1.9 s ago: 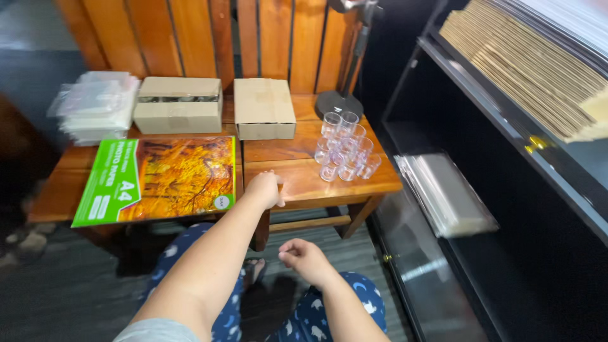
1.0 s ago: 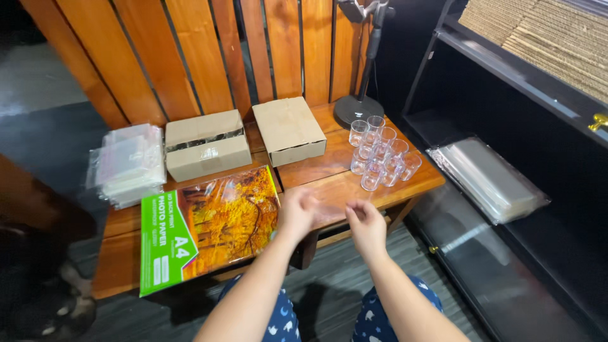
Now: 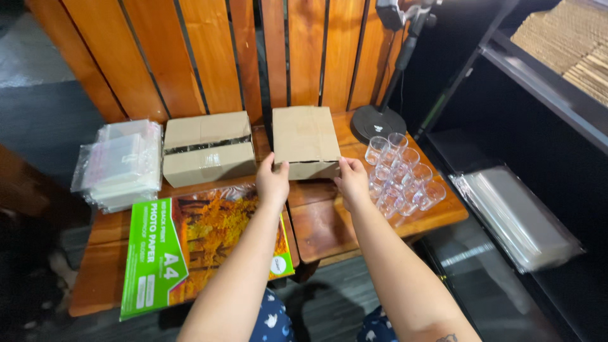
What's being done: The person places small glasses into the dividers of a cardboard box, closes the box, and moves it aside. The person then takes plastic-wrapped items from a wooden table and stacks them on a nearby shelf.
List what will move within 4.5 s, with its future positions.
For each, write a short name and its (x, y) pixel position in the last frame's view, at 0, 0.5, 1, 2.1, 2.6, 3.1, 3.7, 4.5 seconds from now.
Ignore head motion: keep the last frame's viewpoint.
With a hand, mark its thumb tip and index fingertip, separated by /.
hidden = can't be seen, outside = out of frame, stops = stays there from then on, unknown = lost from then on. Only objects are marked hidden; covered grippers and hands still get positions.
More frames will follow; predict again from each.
cardboard box with dividers: (306, 142) (313, 148) (310, 185) (328, 201) (331, 202) (330, 201) (328, 200) (327, 196)
left hand: (284, 160)/(272, 154) (286, 173)/(266, 161) (260, 185)/(253, 164) (307, 222)/(288, 182) (299, 217)/(279, 182) (295, 224)/(277, 194) (285, 159)/(265, 160) (300, 150)/(288, 160)
right hand: (341, 157)/(339, 161) (339, 195)/(349, 189) (395, 213)/(403, 197) (374, 236)/(389, 218) (371, 235)/(377, 217) stops

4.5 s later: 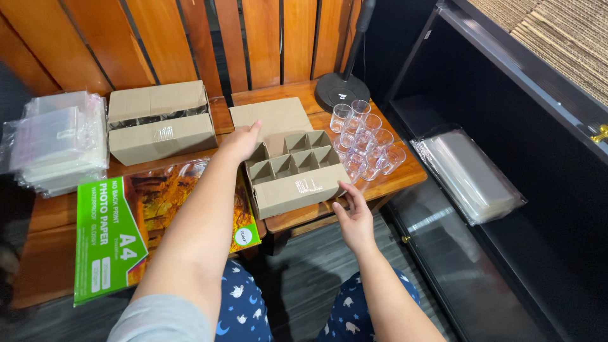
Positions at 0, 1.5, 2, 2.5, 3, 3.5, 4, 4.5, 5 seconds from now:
left hand: (263, 120)/(252, 132) (283, 176)/(277, 161) (292, 191)/(276, 162) (307, 193)/(302, 166) (311, 212)/(310, 179) (340, 180)/(335, 162) (352, 177)/(345, 161) (357, 176)/(351, 157) (338, 160)/(340, 152)
right hand: (335, 204)/(343, 183) (325, 220)/(327, 216) (326, 273)/(334, 258) (325, 262)/(339, 254) (330, 263)/(336, 261) (363, 194)/(377, 172) (352, 179)/(362, 158) (357, 179)/(368, 158) (341, 179)/(359, 149)

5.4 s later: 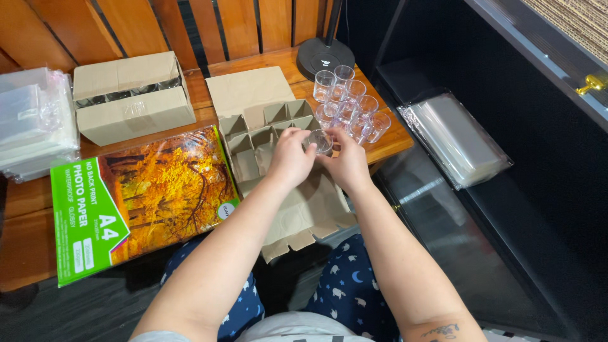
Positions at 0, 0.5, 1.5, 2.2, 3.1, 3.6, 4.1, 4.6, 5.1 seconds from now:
small clear glass: (358, 129) (358, 129) (357, 132) (358, 133) (316, 143) (299, 149) (292, 151) (289, 159) (295, 161)
left hand: (313, 145)/(308, 133) (310, 148)/(306, 133) (326, 136)/(322, 120) (353, 142)/(352, 134) (297, 151)/(305, 135) (285, 162)/(286, 150) (286, 161)/(285, 152) (285, 160)/(285, 149) (288, 157)/(285, 146)
right hand: (315, 159)/(327, 131) (316, 158)/(325, 135) (354, 139)/(375, 127) (350, 139)/(369, 135) (315, 153)/(330, 125) (308, 161)/(294, 139) (296, 155)/(285, 155) (300, 161)/(290, 152) (298, 168)/(291, 152)

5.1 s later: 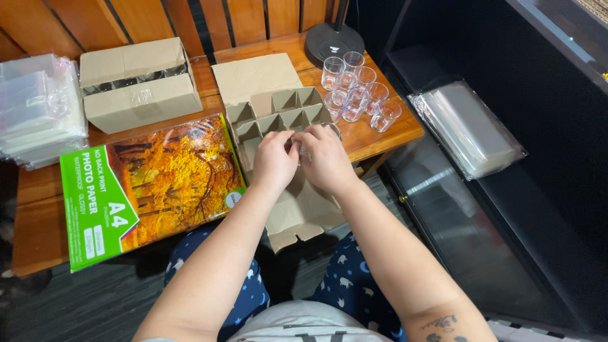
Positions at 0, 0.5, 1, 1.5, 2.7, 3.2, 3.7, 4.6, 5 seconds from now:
small clear glass: (386, 116) (386, 116) (386, 116) (391, 116) (283, 137) (277, 143) (274, 150) (276, 154) hidden
left hand: (295, 145)/(293, 135) (302, 142)/(302, 131) (393, 131)/(385, 118) (388, 125)/(382, 105) (274, 151)/(269, 127) (267, 160)/(261, 134) (267, 163)/(262, 141) (274, 165)/(268, 146) (306, 132)/(304, 118)
right hand: (306, 157)/(298, 141) (312, 161)/(307, 139) (396, 126)/(408, 116) (380, 126)/(401, 105) (275, 152)/(294, 118) (275, 160)/(283, 125) (280, 164)/(284, 134) (282, 168)/(284, 147) (333, 122)/(340, 113)

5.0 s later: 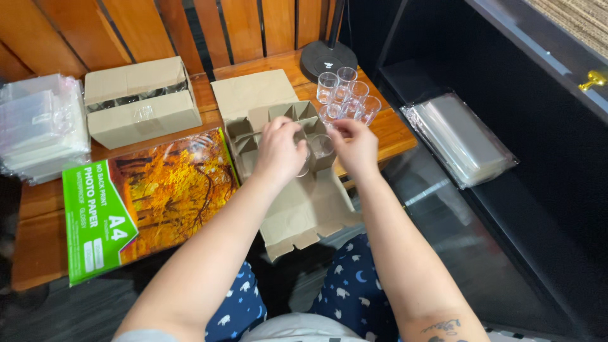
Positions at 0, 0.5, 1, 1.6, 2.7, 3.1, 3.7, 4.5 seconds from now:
small clear glass: (331, 115) (335, 117) (336, 121) (306, 121) (252, 162) (244, 172) (249, 170) (253, 167)
left hand: (302, 143)/(300, 129) (326, 116)/(323, 109) (334, 122)/(331, 111) (316, 130)/(299, 107) (256, 182)/(243, 161) (249, 182)/(240, 163) (249, 183)/(242, 160) (264, 168)/(257, 152)
right hand: (328, 132)/(335, 124) (335, 132)/(338, 116) (341, 132)/(341, 127) (310, 133)/(324, 104) (251, 168)/(245, 143) (249, 176)/(240, 162) (256, 176)/(249, 169) (291, 165)/(284, 157)

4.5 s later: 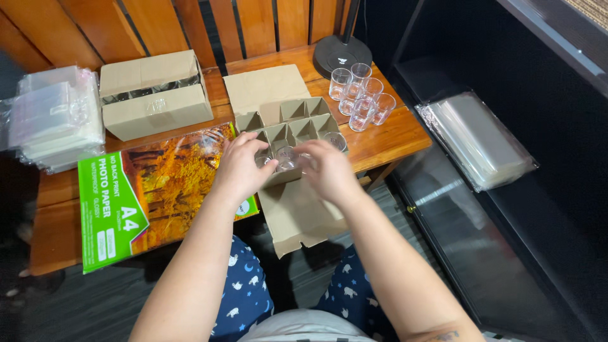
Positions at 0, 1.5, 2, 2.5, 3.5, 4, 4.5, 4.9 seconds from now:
left hand: (274, 163)/(267, 147) (289, 153)/(277, 138) (287, 144)/(279, 140) (286, 138)/(283, 148) (289, 148)/(280, 145) (269, 136)/(275, 146) (270, 141)/(275, 139) (277, 143)/(275, 151)
right hand: (301, 161)/(294, 152) (325, 127)/(324, 122) (309, 132)/(309, 131) (299, 125)/(310, 135) (290, 133)/(295, 139) (280, 139)/(285, 145) (276, 136)/(290, 148) (316, 123)/(316, 118)

